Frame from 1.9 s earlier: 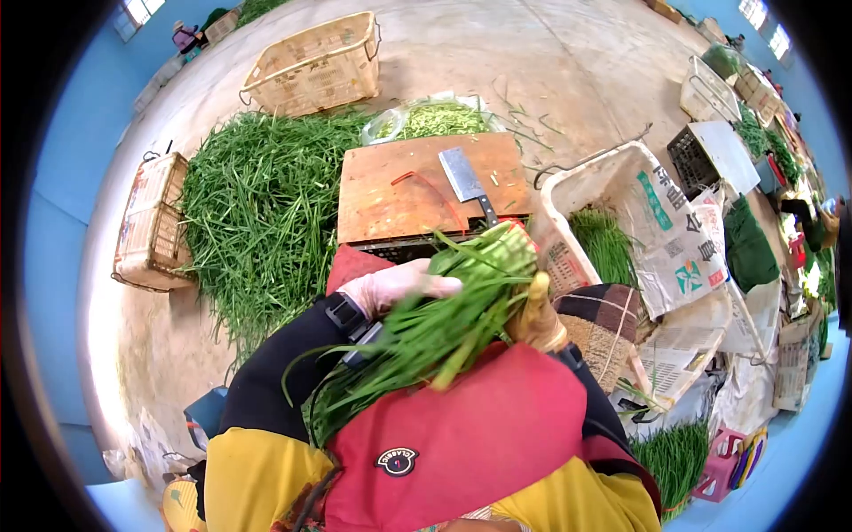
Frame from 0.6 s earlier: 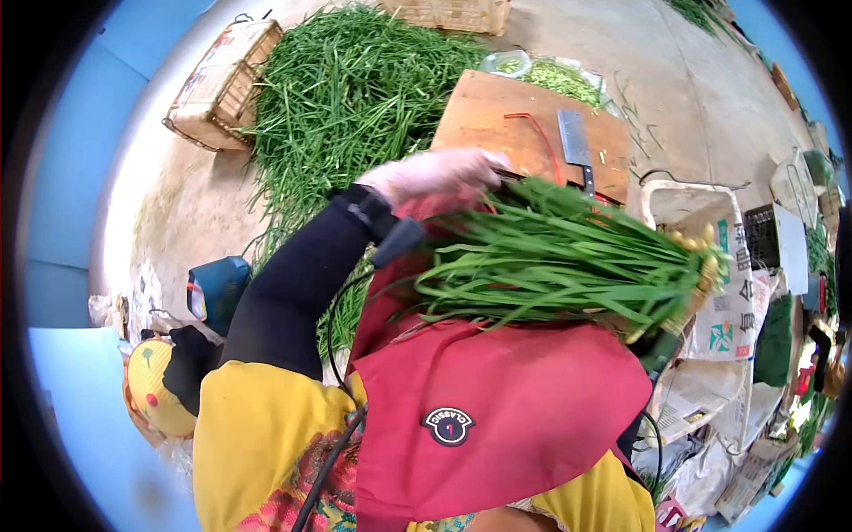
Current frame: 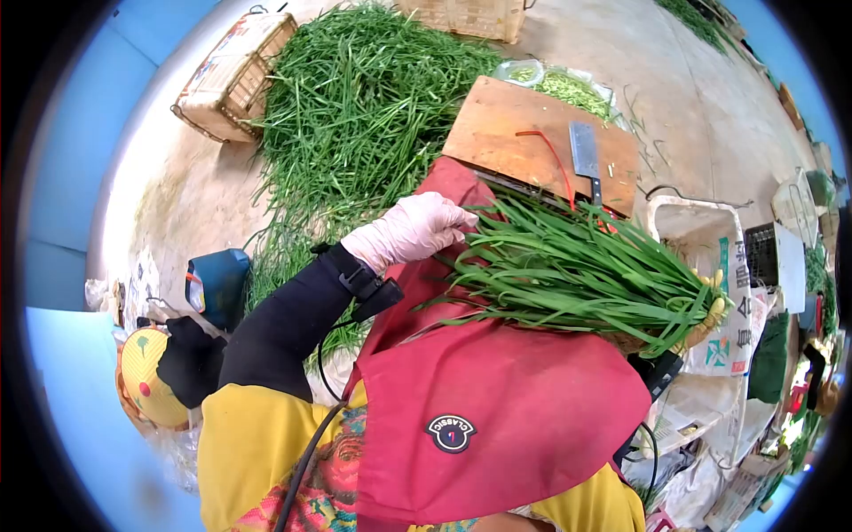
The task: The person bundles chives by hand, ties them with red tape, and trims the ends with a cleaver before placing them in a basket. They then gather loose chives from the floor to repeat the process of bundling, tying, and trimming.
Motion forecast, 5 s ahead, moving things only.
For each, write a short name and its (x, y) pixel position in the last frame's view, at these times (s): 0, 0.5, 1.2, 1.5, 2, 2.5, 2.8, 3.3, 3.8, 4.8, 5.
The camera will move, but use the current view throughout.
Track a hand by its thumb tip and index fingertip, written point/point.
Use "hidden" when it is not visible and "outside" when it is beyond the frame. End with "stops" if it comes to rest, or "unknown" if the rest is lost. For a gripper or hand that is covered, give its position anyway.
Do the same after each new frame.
bunch of broad chives with pale stems: (586, 273) (596, 280) (627, 296) (646, 307) (642, 309) (652, 312) (656, 301) (606, 238) (527, 225) (565, 209) (511, 208)
left hand: (459, 236)/(471, 221) (470, 252)/(471, 258) (342, 178)/(344, 181) (312, 102)/(311, 109) (424, 50)/(412, 8) (645, 239)/(654, 279) (592, 318)/(605, 312) (499, 219)/(514, 200) (474, 158)/(484, 156) (554, 116)/(561, 101) (430, 142)/(442, 131)
right hand: (719, 303)/(719, 270) (716, 311)/(720, 282) (735, 370)/(738, 349) (736, 380)/(741, 359) (742, 356)/(746, 335) (756, 325)/(758, 300) (745, 300)/(754, 278) (685, 281)/(675, 250) (644, 267)/(640, 251) (581, 308)/(578, 253) (576, 277)/(574, 269)

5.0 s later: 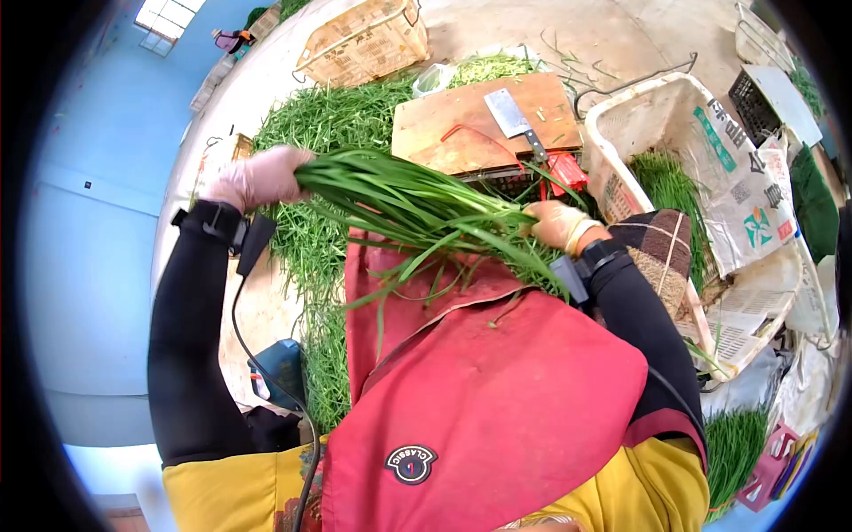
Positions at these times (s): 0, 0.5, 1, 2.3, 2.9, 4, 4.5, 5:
bunch of broad chives with pale stems: (406, 202) (385, 229) (388, 229) (396, 222) (396, 235) stops
strip of red tape: (482, 134) (482, 134) (482, 134) (482, 134) (469, 157) (470, 174) stops
left hand: (307, 193)/(313, 181) (329, 287)/(331, 276) (340, 287)/(340, 282) (347, 290)/(356, 270) (339, 291)/(344, 269) (347, 280)/(351, 260) (350, 293)/(357, 281) (350, 295)/(360, 281)
right hand: (525, 228)/(526, 222) (551, 186)/(546, 177) (476, 215)/(475, 210) (479, 200)/(475, 151) (488, 211)/(505, 179) (474, 179)/(466, 171) (512, 213)/(505, 207) (460, 226)/(450, 205)

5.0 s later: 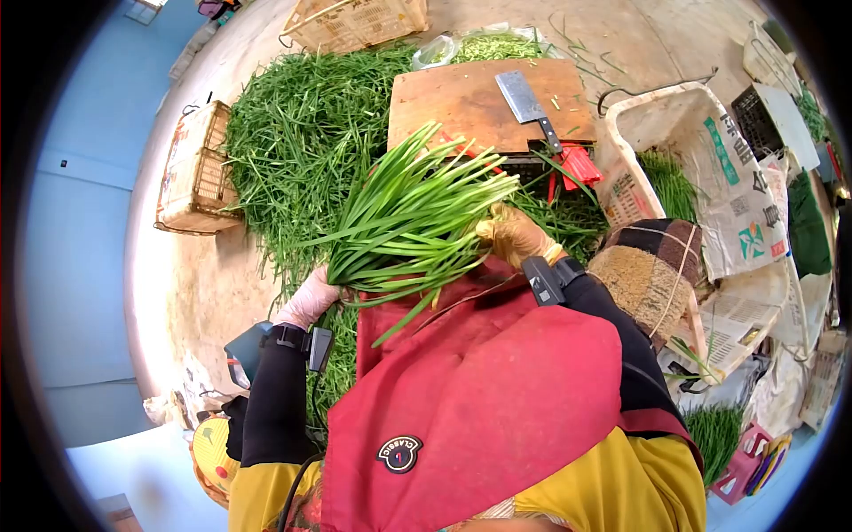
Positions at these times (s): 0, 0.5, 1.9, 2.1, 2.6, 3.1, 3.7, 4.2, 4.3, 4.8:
bunch of broad chives with pale stems: (413, 223) (415, 223) (394, 219) (387, 173) (425, 251) (427, 245) stops
left hand: (348, 290)/(360, 275) (347, 285)/(357, 274) (309, 239)/(316, 221) (288, 147)/(304, 133) (320, 287)/(377, 261) (329, 312)/(374, 285) (334, 324)/(368, 291) (334, 326)/(368, 290) (335, 326)/(369, 290) (344, 335)/(368, 298)
right hand: (484, 222)/(470, 197) (510, 196)/(495, 188) (549, 224)/(542, 207) (555, 228)/(546, 215) (567, 214)/(554, 200) (507, 236)/(515, 227) (526, 245)/(541, 245) (544, 215)/(550, 221) (575, 206)/(580, 202) (514, 246)/(520, 236)

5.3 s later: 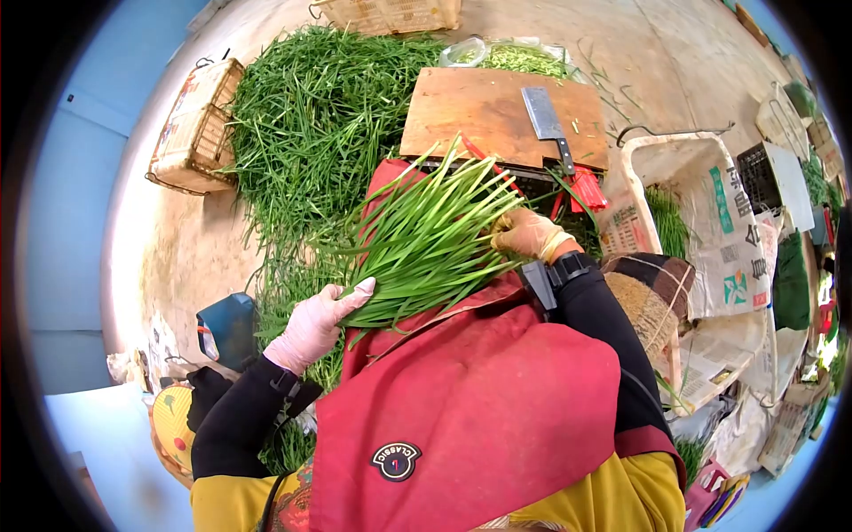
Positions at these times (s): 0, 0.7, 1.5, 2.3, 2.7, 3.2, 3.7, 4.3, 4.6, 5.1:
bunch of broad chives with pale stems: (426, 246) (443, 237) (440, 241) (429, 250) (427, 258) (429, 260) (439, 258) (421, 293) (511, 263) (644, 243)
left hand: (334, 314)/(373, 283) (339, 309)/(378, 280) (344, 304)/(375, 275) (337, 362)/(366, 315) (366, 180)/(369, 167) (458, 196)/(466, 171) (480, 181)/(487, 167) (562, 221)/(565, 155) (527, 254)/(561, 172) (404, 197)/(415, 177)
right hand: (494, 242)/(498, 234) (500, 236)/(501, 235) (535, 293)/(535, 284) (514, 202)/(500, 190) (504, 176)/(493, 166) (489, 158)/(478, 144) (498, 170)/(491, 143) (506, 191)/(504, 161) (648, 181)/(643, 164) (759, 289)/(764, 275)

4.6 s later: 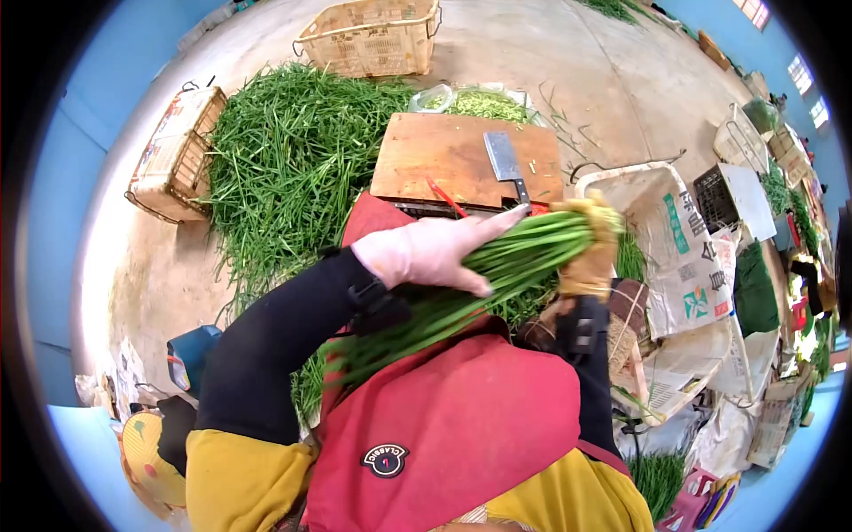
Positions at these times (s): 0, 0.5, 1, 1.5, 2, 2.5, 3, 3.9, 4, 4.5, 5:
bunch of broad chives with pale stems: (473, 286) (597, 268) (584, 253) (529, 235) (455, 150) (378, 183) (339, 95) (404, 61) (424, 69) (448, 156) (447, 155)
strip of red tape: (447, 199) (447, 199) (447, 199) (447, 199) (447, 199) (447, 199) (447, 199) (492, 97) (494, 127) (481, 169) (481, 172)
left hand: (485, 276)/(513, 206) (377, 231)/(387, 213) (457, 209)/(469, 185) (586, 286)/(623, 192) (478, 116)/(462, 92) (316, 127)/(311, 125) (364, 52)/(354, 36) (404, 56)/(416, 23) (426, 62)/(442, 33) (484, 163)/(488, 126) (485, 169)/(492, 131)
right hand: (592, 209)/(587, 194) (712, 294)/(716, 281) (719, 286)/(721, 274) (660, 225)/(673, 205) (636, 150)/(630, 124) (537, 239)/(526, 236) (495, 232)/(492, 229) (498, 114)/(498, 104) (493, 143)/(490, 137) (487, 185)/(482, 181) (518, 154)/(515, 140)

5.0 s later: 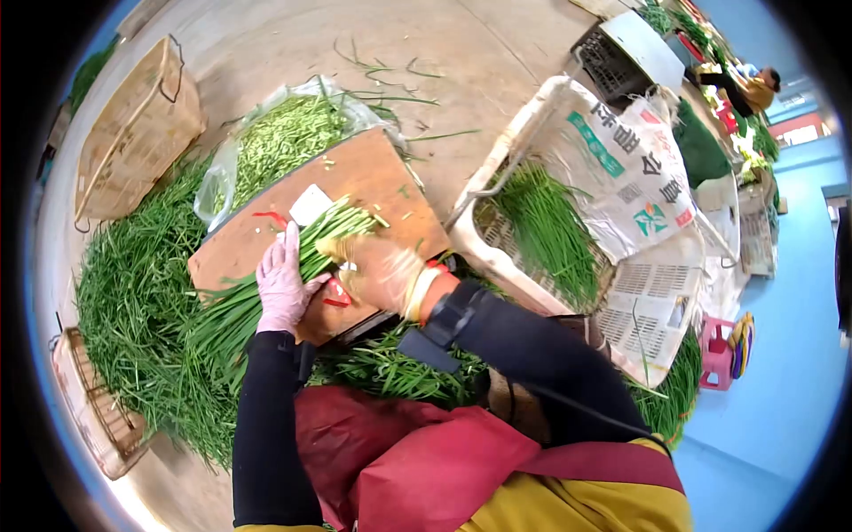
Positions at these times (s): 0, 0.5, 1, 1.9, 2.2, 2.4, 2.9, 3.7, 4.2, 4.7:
strip of red tape: (317, 273) (317, 273) (317, 273) (334, 293) (332, 297) stops
bunch of thin loose chives: (550, 233) (550, 233) (550, 233) (539, 211) (536, 207) (533, 204) (531, 204) (518, 240) (528, 245) (525, 241)
left hand: (325, 274)/(295, 220) (324, 272)/(292, 219) (310, 282)/(293, 219) (337, 295)/(339, 294) (337, 303)/(341, 300) (336, 307)/(342, 303) stops
right hand: (350, 270)/(331, 244) (587, 195)/(580, 186) (559, 235)/(553, 229) (546, 234)/(538, 230) (558, 224)/(559, 217) (548, 218)/(563, 200) (532, 233)/(561, 212) (547, 241)/(551, 226) (487, 204)/(494, 193) (492, 204)/(508, 181)

